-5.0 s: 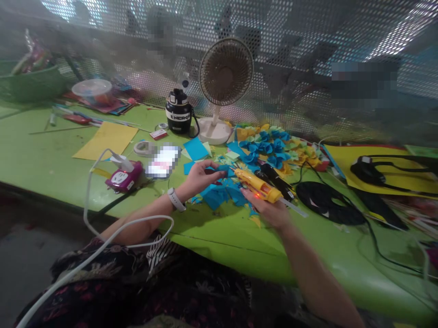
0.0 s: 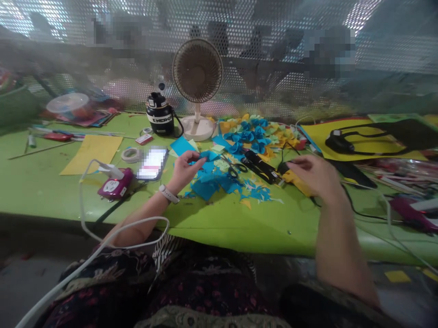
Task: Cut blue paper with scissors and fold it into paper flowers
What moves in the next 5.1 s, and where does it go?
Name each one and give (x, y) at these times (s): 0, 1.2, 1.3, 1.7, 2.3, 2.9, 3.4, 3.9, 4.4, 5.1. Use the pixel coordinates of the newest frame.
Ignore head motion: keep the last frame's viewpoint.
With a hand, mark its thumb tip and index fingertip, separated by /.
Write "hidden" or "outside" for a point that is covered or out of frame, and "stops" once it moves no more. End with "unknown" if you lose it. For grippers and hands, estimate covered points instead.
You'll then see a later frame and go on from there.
blue paper flower: (208, 157) (214, 164) (216, 161) (224, 158) (221, 160) (216, 170) stops
left hand: (214, 158)/(207, 159) (219, 163)/(214, 162) (217, 160)/(214, 157) (208, 172)/(209, 169) (206, 167)/(211, 169) (218, 170)/(217, 170) (219, 169)/(216, 166) (220, 169)/(213, 166) stops
right hand: (292, 163)/(297, 164) (225, 165)/(226, 166) (229, 162)/(230, 164) (236, 159)/(236, 161) (233, 162)/(233, 165) (229, 166)/(228, 169) (227, 168)/(227, 171) stops

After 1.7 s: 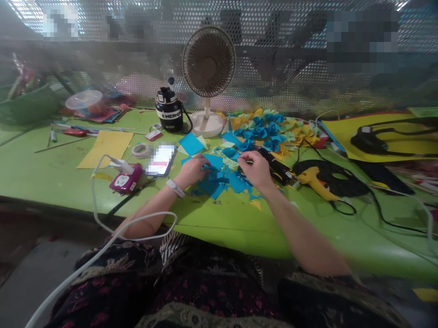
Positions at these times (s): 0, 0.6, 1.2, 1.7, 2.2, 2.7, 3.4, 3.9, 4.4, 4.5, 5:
blue paper flower: (233, 156) (230, 158) (225, 168) stops
left hand: (216, 170)/(217, 167) (215, 165)/(219, 166) (227, 168)/(226, 167) (228, 167)/(225, 164) (229, 167)/(222, 163) (230, 167)/(220, 163) (230, 166)/(220, 163) (230, 166)/(220, 163) (229, 167)/(222, 164) stops
right hand: (246, 157)/(246, 159) (243, 160)/(243, 163) (238, 165)/(237, 167) (236, 166)/(236, 169) stops

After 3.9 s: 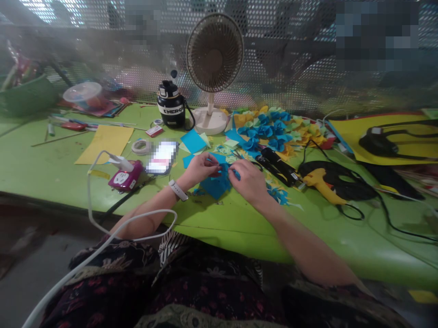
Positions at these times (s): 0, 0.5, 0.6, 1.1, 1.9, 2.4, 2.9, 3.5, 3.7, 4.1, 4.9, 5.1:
blue paper flower: (224, 169) (224, 168) (224, 168) (225, 168) (224, 163) (227, 156) (226, 155) (224, 161) stops
left hand: (233, 166)/(223, 162) (231, 166)/(224, 163) (231, 166)/(224, 163) (230, 167)/(224, 163) (222, 155)/(221, 153) (228, 162)/(226, 155) (228, 156)/(228, 154) (232, 160)/(226, 157) stops
right hand: (238, 167)/(235, 169) (237, 167)/(235, 169) (238, 167)/(235, 169) (238, 167)/(236, 169) (240, 163)/(239, 166) (243, 159)/(241, 160) (239, 162)/(236, 160) (235, 167)/(231, 166) stops

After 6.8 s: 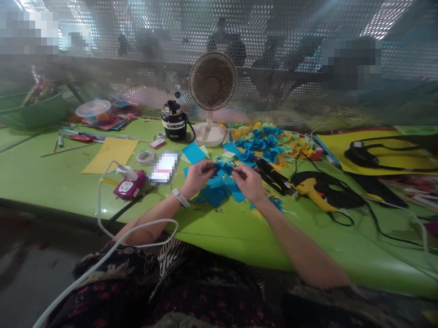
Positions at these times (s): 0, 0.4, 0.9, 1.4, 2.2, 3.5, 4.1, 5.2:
blue paper flower: (224, 169) (225, 169) (238, 154) (246, 150) (246, 150) hidden hidden hidden
left hand: (226, 167)/(224, 163) (226, 167)/(223, 156) (223, 164)/(220, 155) (220, 164)/(221, 161) (220, 165)/(220, 162) (222, 176)/(219, 164) (222, 176)/(219, 167) (220, 174)/(223, 174)
right hand: (239, 169)/(239, 170) (237, 170)/(239, 174) (253, 161)/(253, 165) (257, 157)/(257, 159) (252, 158)/(251, 163) (234, 179)/(231, 178) (233, 179)/(231, 179) (229, 171)/(234, 170)

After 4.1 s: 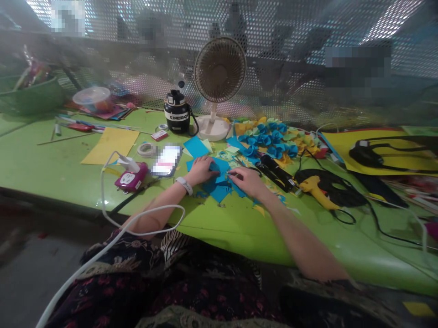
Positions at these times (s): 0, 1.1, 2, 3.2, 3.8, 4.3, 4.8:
blue paper square: (220, 168) (220, 165) (215, 156) (238, 164) (236, 165) stops
left hand: (225, 171)/(222, 162) (222, 169)/(225, 168) (225, 157)/(221, 141) (238, 169)/(238, 168) (240, 171)/(238, 169) stops
right hand: (237, 174)/(234, 174) (231, 166)/(237, 165) (233, 157)/(236, 158) (245, 168)/(248, 174) (244, 168)/(250, 166) (244, 169)/(248, 174) (244, 167)/(248, 174)

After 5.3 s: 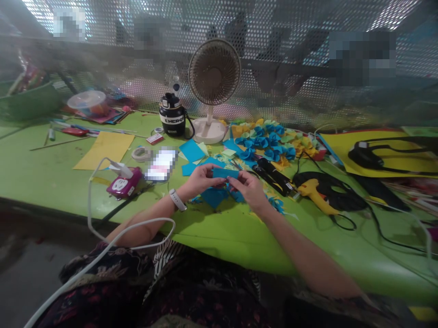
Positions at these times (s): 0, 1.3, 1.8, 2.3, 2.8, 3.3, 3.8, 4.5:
left hand: (236, 178)/(230, 169) (234, 169)/(226, 174) (229, 164)/(220, 169) (236, 176)/(222, 178) (235, 175)/(231, 180) (236, 174)/(231, 180) (235, 175)/(235, 179) (236, 178)/(235, 184)
right hand: (235, 176)/(240, 180) (236, 174)/(240, 181) (239, 181)/(233, 175) (238, 184)/(230, 183) (239, 177)/(239, 177) (234, 183)/(233, 183) (236, 175)/(241, 179) (235, 177)/(241, 182)

